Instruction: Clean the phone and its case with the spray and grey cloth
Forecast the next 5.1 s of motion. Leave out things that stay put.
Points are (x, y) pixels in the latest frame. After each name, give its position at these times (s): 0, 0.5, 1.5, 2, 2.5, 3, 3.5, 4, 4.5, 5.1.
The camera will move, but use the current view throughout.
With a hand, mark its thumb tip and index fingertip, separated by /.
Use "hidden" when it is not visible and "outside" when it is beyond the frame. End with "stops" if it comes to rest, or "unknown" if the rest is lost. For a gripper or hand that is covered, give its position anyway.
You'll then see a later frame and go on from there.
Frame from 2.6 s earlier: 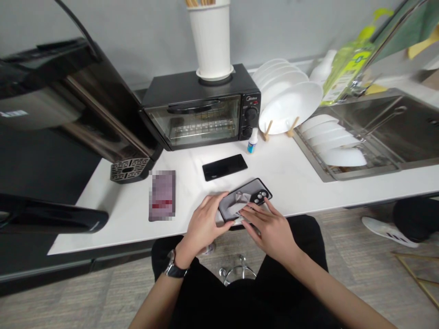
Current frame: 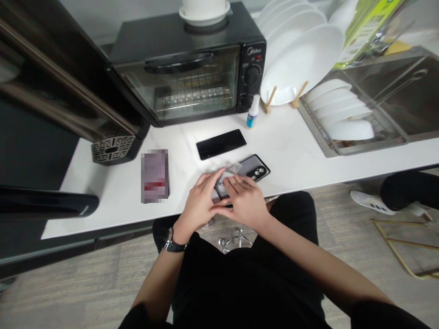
grey cloth: (228, 180) (233, 187) (245, 168) (226, 188) (250, 177) (253, 169) (222, 187) (242, 185) (258, 171) (222, 186)
right hand: (209, 210)/(221, 180) (231, 212)/(229, 198) (224, 189)/(240, 164) (216, 218)/(220, 198) (247, 197)/(250, 182) (245, 184)/(251, 165) (206, 217)/(213, 193) (236, 208)/(238, 191) (255, 190)/(259, 170) (208, 212)/(217, 184)

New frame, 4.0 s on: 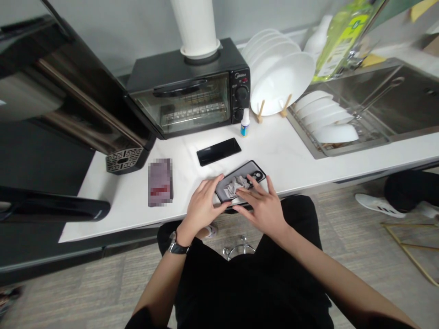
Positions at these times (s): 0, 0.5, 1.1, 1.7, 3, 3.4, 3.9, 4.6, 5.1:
grey cloth: (237, 186) (252, 173) (220, 188) (241, 182) (246, 170) (225, 187) (245, 173) (221, 189) (225, 188)
right hand: (233, 207)/(234, 192) (250, 190)/(253, 172) (207, 211)/(215, 187) (239, 203)/(240, 187) (243, 183)/(246, 167) (219, 213)/(218, 195) (236, 188)/(240, 172) (217, 212)/(217, 194) (223, 209)/(221, 191)

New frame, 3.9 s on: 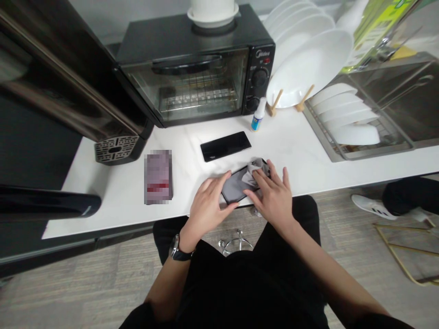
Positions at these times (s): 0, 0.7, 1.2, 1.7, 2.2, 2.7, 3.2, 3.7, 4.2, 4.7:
grey cloth: (255, 174) (228, 190) (233, 189) (230, 187) (248, 170) (226, 189) (258, 177) (254, 179) (235, 186) (226, 191)
left hand: (237, 202)/(232, 171) (235, 201)/(230, 172) (237, 201)/(230, 172) (235, 201)/(228, 171) (235, 201)/(230, 171) (226, 200)/(227, 173) (237, 201)/(230, 174) (235, 201)/(229, 171) (237, 203)/(229, 172) (230, 201)/(227, 172)
right hand: (245, 189)/(249, 171) (223, 216)/(222, 194) (229, 212)/(227, 191) (228, 211)/(226, 190) (233, 183)/(244, 164) (216, 216)/(220, 197) (258, 197)/(258, 180) (250, 209)/(253, 187) (236, 204)/(235, 186) (220, 213)/(220, 204)

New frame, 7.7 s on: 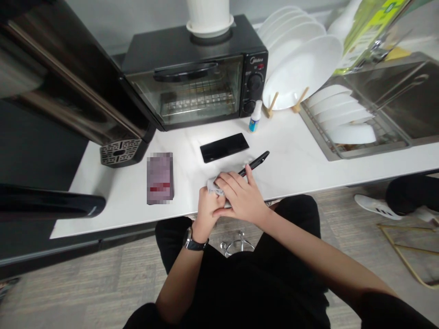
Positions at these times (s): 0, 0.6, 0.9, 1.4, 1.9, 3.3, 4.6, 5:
grey cloth: (217, 186) (250, 165) (247, 166) (222, 186) (246, 172) (239, 182) (238, 176) (232, 183)
left hand: (224, 188)/(224, 196) (233, 185)/(236, 178) (232, 184)/(236, 179) (224, 191)/(224, 200) (231, 187)/(237, 179) (229, 188)/(233, 192) unknown
right hand: (210, 215)/(213, 183) (242, 177)/(249, 161) (234, 181)/(244, 161) (213, 212)/(218, 184) (239, 185)/(246, 166) (231, 202)/(234, 176) (217, 223)/(211, 187) (227, 202)/(226, 177)

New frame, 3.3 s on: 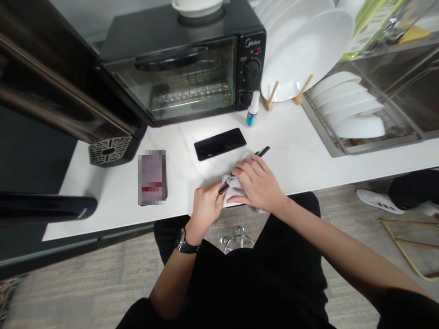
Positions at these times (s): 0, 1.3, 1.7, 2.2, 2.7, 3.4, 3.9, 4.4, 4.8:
grey cloth: (235, 181) (233, 175) (226, 182) (247, 161) (225, 177) (227, 176) (240, 166) (223, 186) (237, 171)
right hand: (226, 202)/(229, 174) (211, 224)/(205, 187) (222, 203)/(221, 175) (236, 172)/(242, 157) (212, 192)/(221, 166) (220, 189)/(222, 170) (227, 179)/(231, 156) (204, 220)/(206, 184) (228, 191)/(231, 163)

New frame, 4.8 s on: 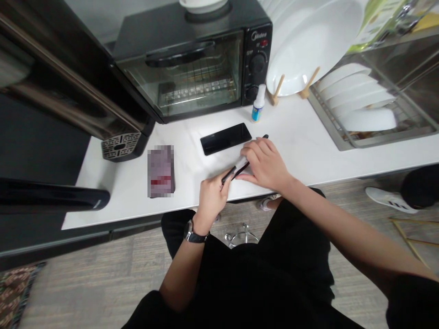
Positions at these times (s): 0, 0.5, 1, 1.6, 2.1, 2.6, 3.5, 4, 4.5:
phone in grey case: (245, 161) (244, 157) (244, 162) (243, 161) (247, 160) (249, 164) (245, 161) (247, 164) (224, 170)
grey cloth: (243, 164) (245, 160) (233, 168) (247, 155) (229, 177) (243, 168) (260, 149) (269, 139) (282, 156)
left hand: (230, 177)/(234, 176) (230, 175)/(235, 174) (224, 183)/(224, 190) (232, 173)/(231, 177) (228, 181)/(231, 185) (229, 181)/(238, 173) (226, 184)/(227, 189) (233, 177)/(235, 176) (218, 164)/(213, 167)
right hand: (234, 183)/(237, 156) (231, 177)/(237, 151) (207, 214)/(209, 178) (237, 161)/(244, 153) (218, 190)/(218, 174) (237, 172)/(239, 166) (215, 187)/(214, 180) (281, 122)/(263, 139) (303, 145)/(290, 142)

